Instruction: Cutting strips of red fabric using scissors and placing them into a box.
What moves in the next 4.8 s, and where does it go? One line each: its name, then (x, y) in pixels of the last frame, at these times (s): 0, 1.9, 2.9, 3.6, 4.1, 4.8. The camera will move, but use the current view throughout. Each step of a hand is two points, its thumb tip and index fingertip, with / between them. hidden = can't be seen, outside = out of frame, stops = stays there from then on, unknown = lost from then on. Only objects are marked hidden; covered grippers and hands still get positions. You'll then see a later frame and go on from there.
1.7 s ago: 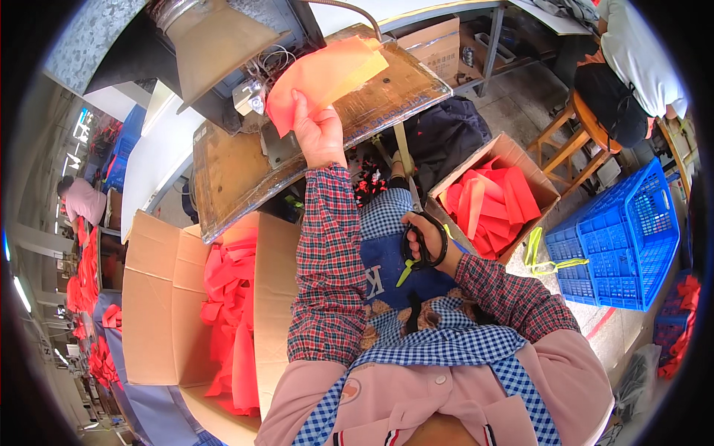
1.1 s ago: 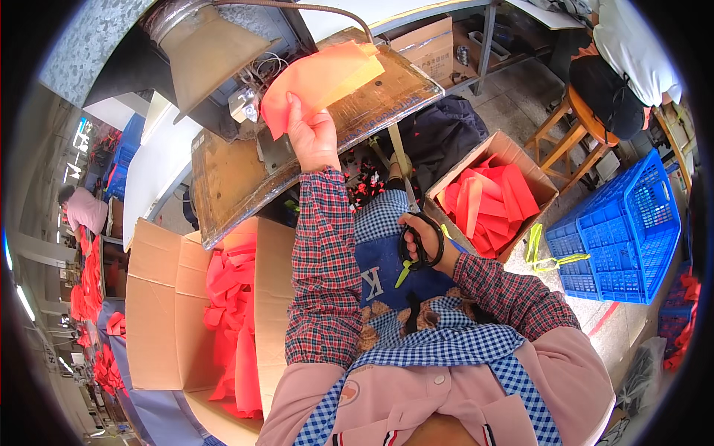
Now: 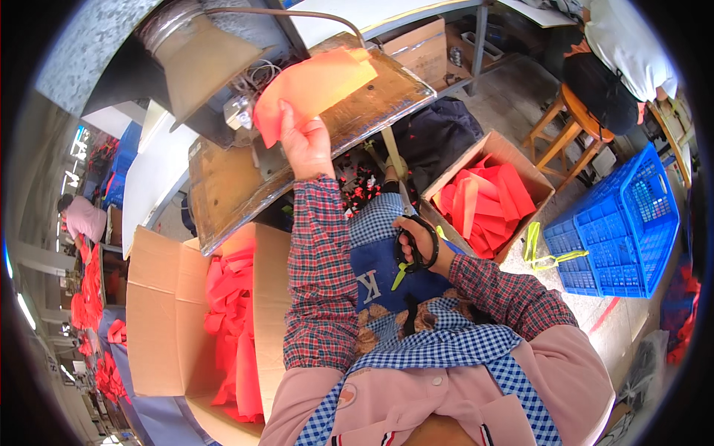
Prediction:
black-handled scissors: (413, 232) (488, 193) (394, 229) (353, 239) (344, 249) (340, 261)
red fabric piece: hidden hidden (203, 292) (329, 280) (308, 283) (316, 288)
left hand: (273, 108)/(279, 99) (226, 328)/(215, 327) (195, 306)/(197, 299) (317, 295)/(307, 261) (301, 274)/(298, 259) (306, 276)/(307, 264)
right hand: (398, 220)/(392, 230) (482, 187)/(480, 187) (378, 234)/(373, 223) (335, 254)/(328, 237) (330, 262)/(334, 247) (327, 275)/(330, 261)

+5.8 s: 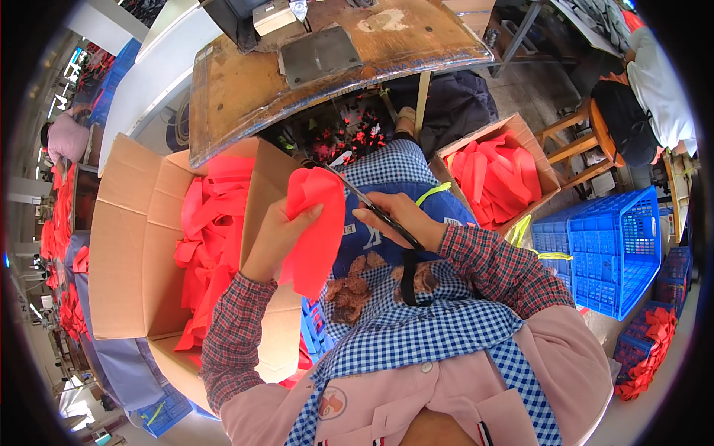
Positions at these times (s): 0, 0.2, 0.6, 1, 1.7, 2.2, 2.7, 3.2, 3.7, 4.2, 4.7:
black-handled scissors: (371, 206) (373, 206) (404, 176) (407, 173) (403, 174) (401, 174) (395, 173) (409, 179) (414, 173) stops
red fabric piece: (316, 229) (314, 225) (262, 137) (254, 80) (262, 71) (262, 71) (353, 95) hidden hidden hidden hidden
left hand: (321, 209)/(325, 201) (318, 202)/(321, 194) (262, 112)/(268, 105) (257, 48)/(265, 45) (268, 41)/(274, 37) (270, 43)/(275, 38) (371, 62)/(379, 58) (266, 151)/(267, 139) (225, 238)/(221, 246) (212, 241)/(211, 245) (231, 285)/(217, 273)
right hand: (357, 217)/(367, 216) (359, 216)/(369, 216) (395, 160)/(382, 174) (399, 159)/(385, 172) (392, 164)/(382, 176) (389, 167)/(381, 175) (382, 170)/(381, 180) (393, 173)/(387, 174) (394, 169)/(387, 171) stops

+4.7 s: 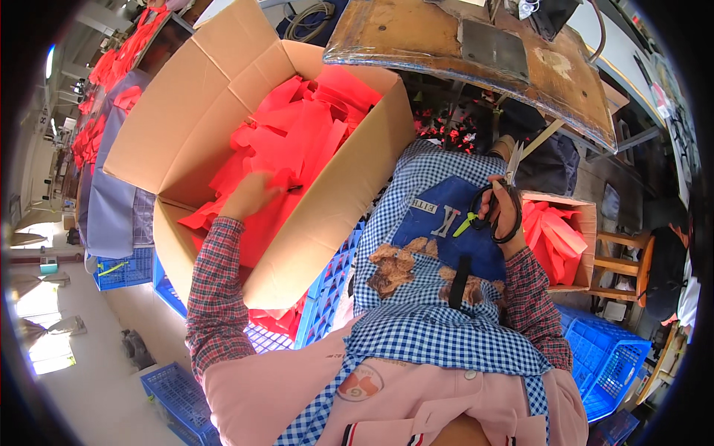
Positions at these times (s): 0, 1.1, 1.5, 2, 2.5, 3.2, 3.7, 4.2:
black-handled scissors: (505, 194) (501, 166) (498, 168) (468, 183) (468, 184) (470, 193) (506, 193) (504, 191)
red fabric piece: (273, 195) (450, 200) (436, 184) (426, 175) (427, 175) (423, 181) (426, 56) (454, 13)
left hand: (279, 191)/(270, 172) (480, 214)/(465, 157) (444, 182)/(445, 172) (435, 164)/(436, 156) (438, 164)/(439, 158) (435, 174)/(431, 171) (439, 47)/(440, 46) (472, 7)/(466, 7)
right hand: (498, 183)/(490, 179) (473, 158)/(487, 142) (480, 161)/(486, 147) (455, 185)/(454, 178) (457, 183)/(452, 186) (459, 190)/(455, 201) (510, 173)/(489, 176) (503, 175)/(487, 178)

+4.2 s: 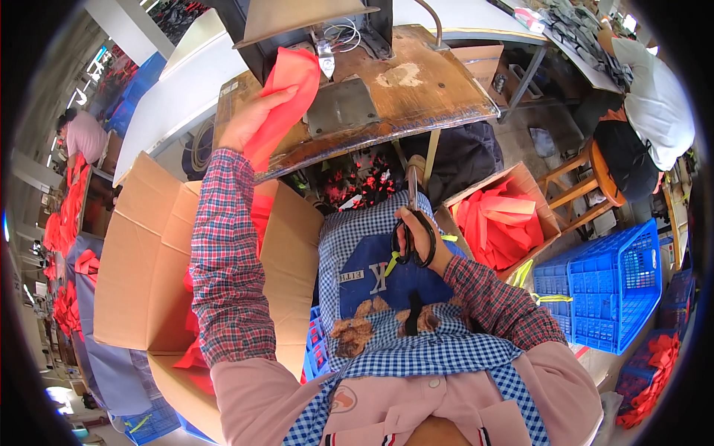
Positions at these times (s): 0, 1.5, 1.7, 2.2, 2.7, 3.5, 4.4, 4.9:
black-handled scissors: (414, 221) (403, 224) (405, 247) (417, 223) (418, 223) (377, 233) (377, 233) (363, 249)
red fabric piece: (284, 103) (381, 187) (467, 173) hidden hidden hidden hidden hidden
red fabric piece: hidden hidden hidden hidden (190, 241) (347, 270) (322, 258) (326, 270)
left hand: (293, 89)/(294, 87) (395, 169)/(394, 156) (468, 146)/(462, 126) (203, 257)/(194, 250) (162, 237)/(162, 236) (324, 280)/(298, 222) (310, 241)/(305, 225) (323, 248)/(323, 242)
right hand: (403, 209)/(395, 218) (392, 216)/(387, 221) (394, 218)/(389, 222) (402, 216)/(396, 216) (402, 217)/(397, 215) (367, 255)/(361, 237) (365, 241)/(362, 236) (351, 262)/(353, 247)

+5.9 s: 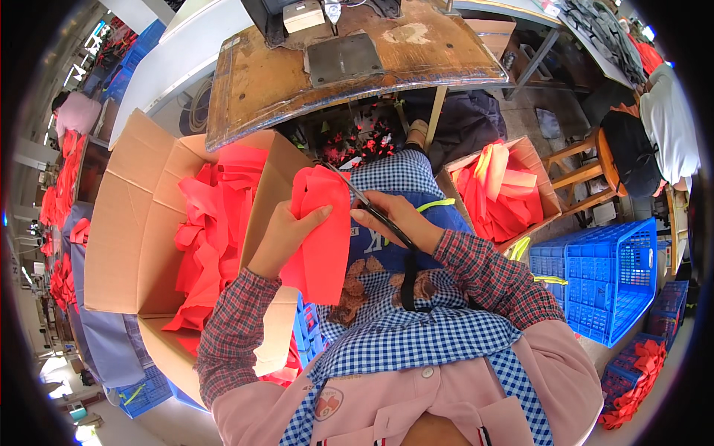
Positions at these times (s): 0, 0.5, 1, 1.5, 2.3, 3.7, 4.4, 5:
black-handled scissors: (367, 205) (388, 195) (406, 185) (404, 187) (415, 209) (382, 190) (455, 214) (453, 220)
red fabric piece: (320, 234) (296, 195) (271, 78) (278, 59) (392, 130) hidden hidden hidden
red fabric piece: hidden hidden hidden hidden hidden (295, 163) (348, 218) (328, 213)
left hand: (328, 211)/(328, 209) (298, 165)/(302, 161) (281, 45)/(287, 46) (295, 31)/(298, 32) (410, 100)/(410, 98) (254, 210)/(255, 196) (337, 251)/(347, 240) (315, 223)/(281, 192)
right hand: (354, 216)/(356, 209) (374, 193)/(374, 211) (397, 173)/(387, 188) (390, 180)/(384, 190) (391, 183)/(394, 195) (376, 186)/(362, 194) (444, 205)/(443, 197) (445, 213)/(440, 203)

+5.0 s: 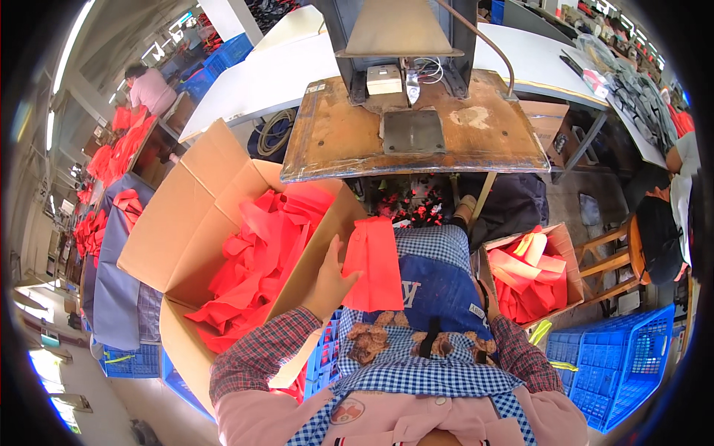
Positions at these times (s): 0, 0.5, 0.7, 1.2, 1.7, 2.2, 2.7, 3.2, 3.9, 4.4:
black-handled scissors: (482, 297) (502, 265) (497, 246) (448, 240) (435, 235) (411, 258) (408, 254) (413, 260) (418, 267) (454, 256)
red fabric piece: (374, 265) (322, 242) (352, 251) (370, 259) (385, 277) (367, 261) (370, 265) (367, 266) (368, 271) (349, 163)
left hand: (360, 271)/(337, 237) (311, 252)/(324, 240) (361, 248)/(393, 254) (330, 217)/(367, 234) (391, 271)/(385, 241) (368, 243)/(370, 230) (373, 247)/(374, 237) (371, 247)/(372, 235) (375, 253)/(378, 245) (360, 140)/(365, 136)
right hand: (476, 289)/(474, 278) (491, 261)/(500, 252) (481, 242)/(486, 223) (427, 249)/(427, 227) (418, 240)/(418, 223) (399, 264)/(398, 260) (396, 259)/(396, 258) (398, 265)/(400, 264) (404, 269)/(409, 274) (450, 240)/(438, 253)

